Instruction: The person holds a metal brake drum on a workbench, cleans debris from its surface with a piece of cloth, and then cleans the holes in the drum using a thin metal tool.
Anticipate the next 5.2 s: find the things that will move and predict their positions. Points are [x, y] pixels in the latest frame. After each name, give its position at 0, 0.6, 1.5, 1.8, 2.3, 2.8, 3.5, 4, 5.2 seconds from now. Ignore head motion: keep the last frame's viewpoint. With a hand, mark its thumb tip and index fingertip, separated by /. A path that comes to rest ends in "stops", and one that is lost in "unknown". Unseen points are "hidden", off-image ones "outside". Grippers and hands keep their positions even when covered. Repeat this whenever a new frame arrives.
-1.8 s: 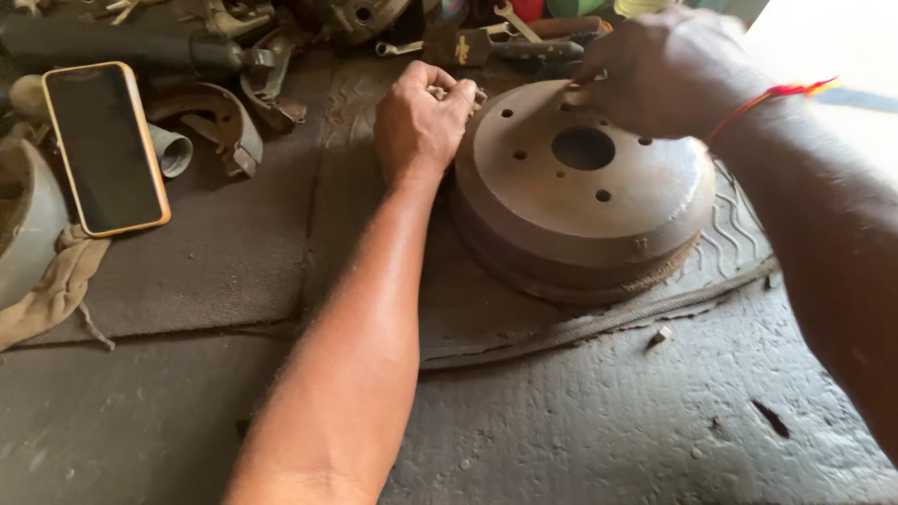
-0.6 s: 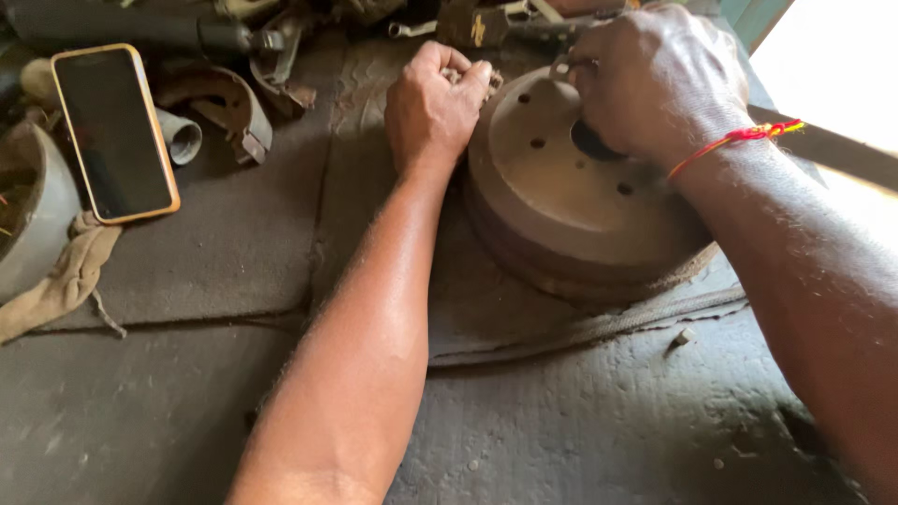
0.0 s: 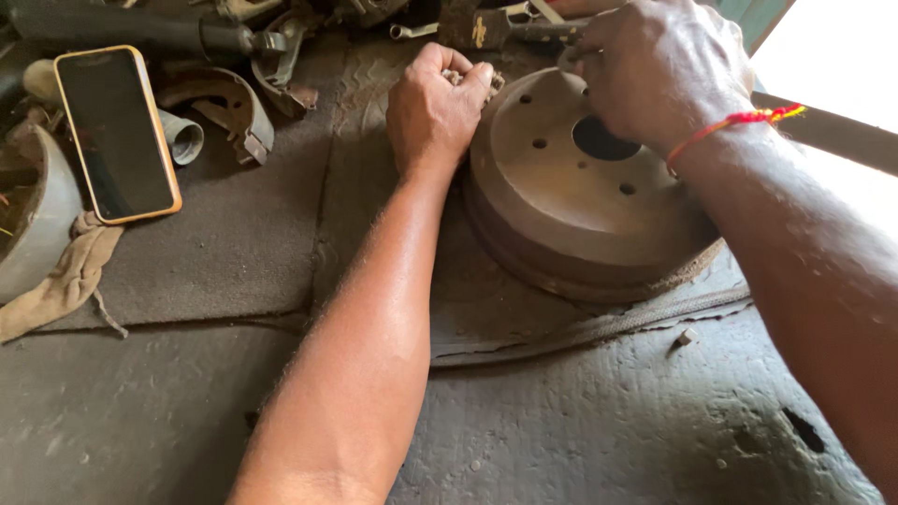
long flat metal blade: [572, 60] [603, 56] [557, 85] [561, 74] [549, 83] outside [608, 68] [599, 75] [598, 67]
right hand: [579, 65]/[574, 44] [602, 62]/[596, 54] [571, 90]/[584, 71] [582, 78]/[583, 72] [571, 86]/[569, 75] [708, 2]/outside [635, 89]/[624, 53] [625, 74]/[613, 53] [631, 70]/[605, 46]

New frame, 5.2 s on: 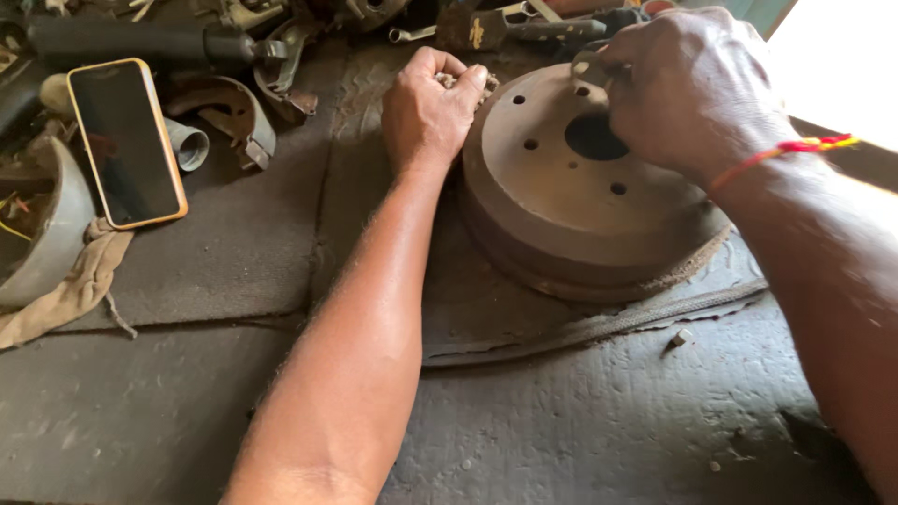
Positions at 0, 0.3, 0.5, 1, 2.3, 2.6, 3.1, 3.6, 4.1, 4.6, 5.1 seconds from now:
long flat metal blade: [591, 70] [578, 80] [594, 67] [584, 66] [617, 89] [588, 99] [578, 107] [582, 95] [591, 103] [589, 80] [673, 58]
right hand: [624, 72]/[598, 48] [613, 84]/[588, 72] [620, 75]/[594, 57] [621, 78]/[591, 51] [628, 82]/[614, 68] [608, 106]/[596, 99] [603, 113]/[583, 97] [609, 90]/[585, 91] [618, 105]/[594, 90] [615, 82]/[595, 72] [693, 65]/[697, 35]

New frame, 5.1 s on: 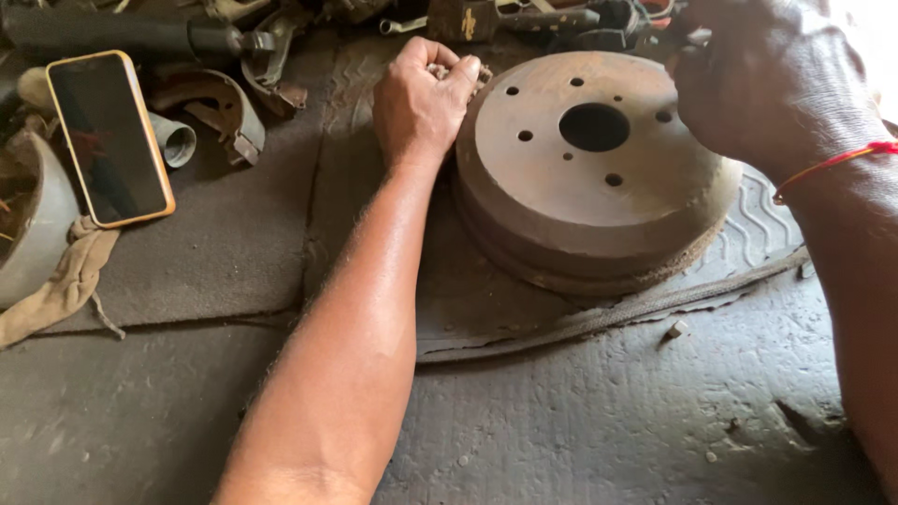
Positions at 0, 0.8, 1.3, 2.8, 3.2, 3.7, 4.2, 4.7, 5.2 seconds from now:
long flat metal blade: [673, 50] [626, 68] [606, 67] [624, 59] [617, 66] [705, 35] [664, 78] [654, 86] [630, 76]
right hand: [694, 57]/[698, 27] [651, 62]/[638, 58] [635, 68]/[612, 55] [646, 66]/[636, 55] [641, 71]/[624, 60] [749, 38]/[754, 47] [691, 87]/[687, 77] [667, 82]/[674, 70] [661, 78]/[663, 55]

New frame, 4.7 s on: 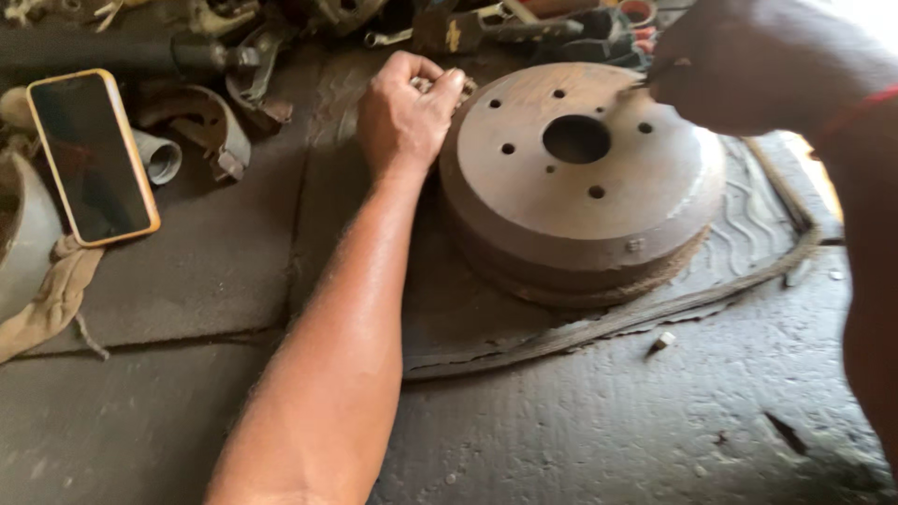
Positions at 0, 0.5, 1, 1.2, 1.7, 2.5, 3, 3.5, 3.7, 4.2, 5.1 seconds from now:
long flat metal blade: [638, 86] [616, 75] [601, 75] [606, 85] [593, 77] [622, 79] [630, 62] [577, 72] [574, 67] [539, 72] [520, 78]
right hand: [651, 81]/[658, 69] [646, 77]/[648, 54] [638, 60]/[643, 50] [636, 80]/[624, 69] [638, 68]/[629, 62] [653, 83]/[665, 75] [654, 71]/[646, 54] [611, 75]/[604, 54] [590, 76]/[587, 64] [539, 83]/[549, 57] [545, 85]/[535, 63]

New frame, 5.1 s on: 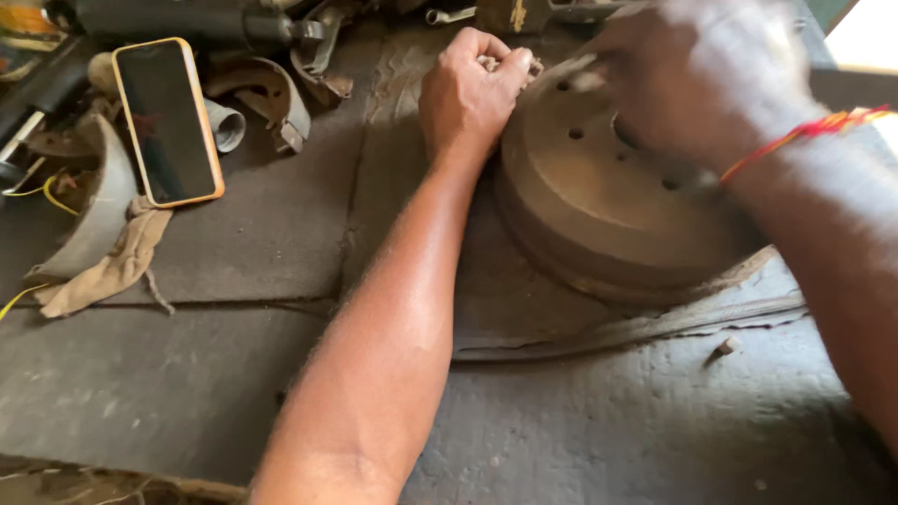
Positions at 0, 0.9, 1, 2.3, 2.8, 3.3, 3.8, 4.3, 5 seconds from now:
long flat metal blade: [586, 70] [606, 98] [620, 78] [602, 57] [569, 80] [563, 92] [580, 96] [594, 93] [601, 100]
right hand: [613, 78]/[603, 55] [623, 109]/[633, 90] [633, 76]/[632, 62] [609, 53]/[609, 36] [581, 81]/[578, 66] [575, 98]/[571, 76] [586, 101]/[593, 79] [587, 93]/[598, 64] [617, 104]/[617, 87]

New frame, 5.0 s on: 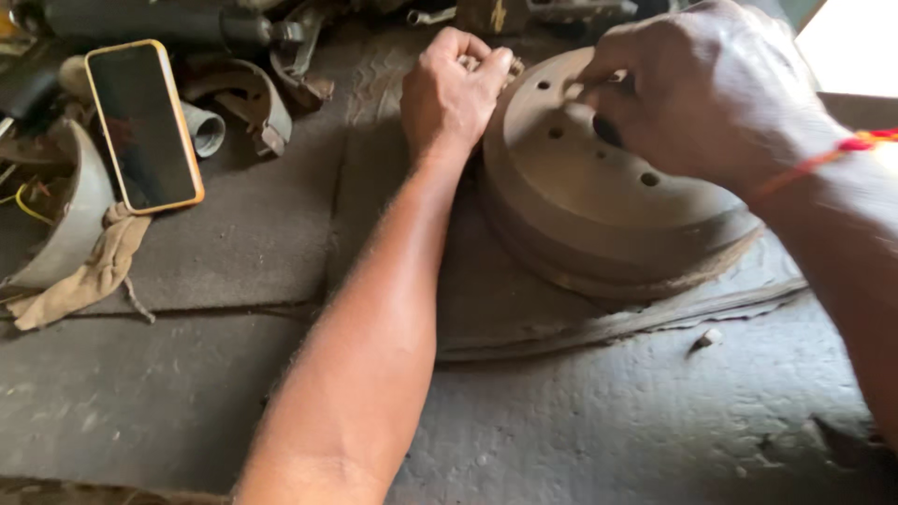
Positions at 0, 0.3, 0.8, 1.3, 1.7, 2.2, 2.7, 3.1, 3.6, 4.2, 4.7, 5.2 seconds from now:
long flat metal blade: [581, 93] [621, 120] [693, 56] [669, 57] [636, 68] [593, 109] [587, 92] [575, 117] [585, 93] [563, 114] [565, 96] [562, 82]
right hand: [597, 96]/[597, 79] [627, 106]/[649, 101] [715, 70]/[708, 62] [684, 76]/[678, 53] [676, 86]/[654, 42] [629, 108]/[587, 111] [626, 94]/[589, 81] [628, 119]/[580, 113] [608, 89]/[584, 94] [611, 132]/[575, 106] [581, 113]/[568, 86] [586, 86]/[560, 71]

